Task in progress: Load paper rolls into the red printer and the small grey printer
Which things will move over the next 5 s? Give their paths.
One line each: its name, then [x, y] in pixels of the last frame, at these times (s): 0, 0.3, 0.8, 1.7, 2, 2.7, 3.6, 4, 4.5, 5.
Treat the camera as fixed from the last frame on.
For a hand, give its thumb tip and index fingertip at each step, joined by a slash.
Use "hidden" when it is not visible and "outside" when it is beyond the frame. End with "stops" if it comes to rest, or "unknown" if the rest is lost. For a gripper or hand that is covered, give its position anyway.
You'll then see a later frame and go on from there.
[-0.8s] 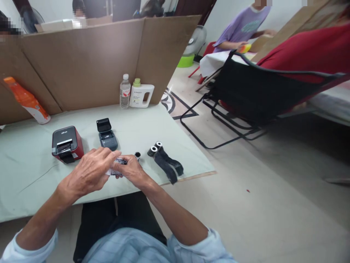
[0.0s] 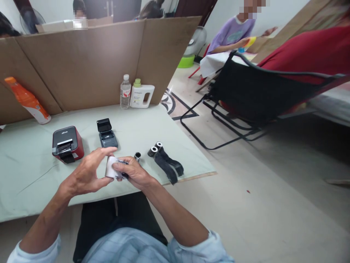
white paper roll with black printed tail: [113, 167] [115, 160] [115, 157] [108, 137] [108, 136] [108, 138] [109, 125] [107, 127] [106, 134] [106, 133]
left hand: [111, 175]/[118, 151] [116, 173]/[107, 141] [117, 166]/[114, 153] [105, 136]/[108, 133] [106, 135]/[108, 133] [105, 135]/[108, 135] [107, 127]/[106, 123] [107, 128]/[105, 123] [104, 137]/[106, 132] [104, 136]/[105, 135]
right hand: [112, 165]/[112, 171] [122, 155]/[112, 163] [119, 154]/[115, 160] [111, 142]/[108, 140] [110, 145]/[106, 142] [111, 144]/[107, 142] [107, 128]/[116, 120] [109, 129]/[110, 132] [113, 133]/[110, 134] [112, 131]/[109, 133]

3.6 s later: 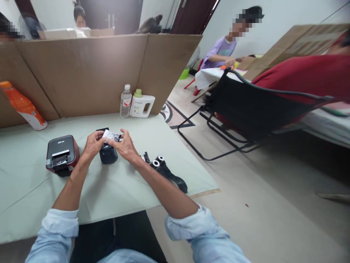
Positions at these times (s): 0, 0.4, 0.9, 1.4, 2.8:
white paper roll with black printed tail: [109, 137] [107, 138] [106, 145] [106, 144] hidden
left hand: [107, 139]/[106, 134] [107, 140]/[105, 134] [103, 148]/[105, 143] [103, 148]/[104, 145] [98, 147]/[102, 140]
right hand: [107, 140]/[117, 131] [110, 141]/[110, 143] [113, 143]/[109, 145] [112, 142]/[109, 143] [109, 154]/[108, 157]

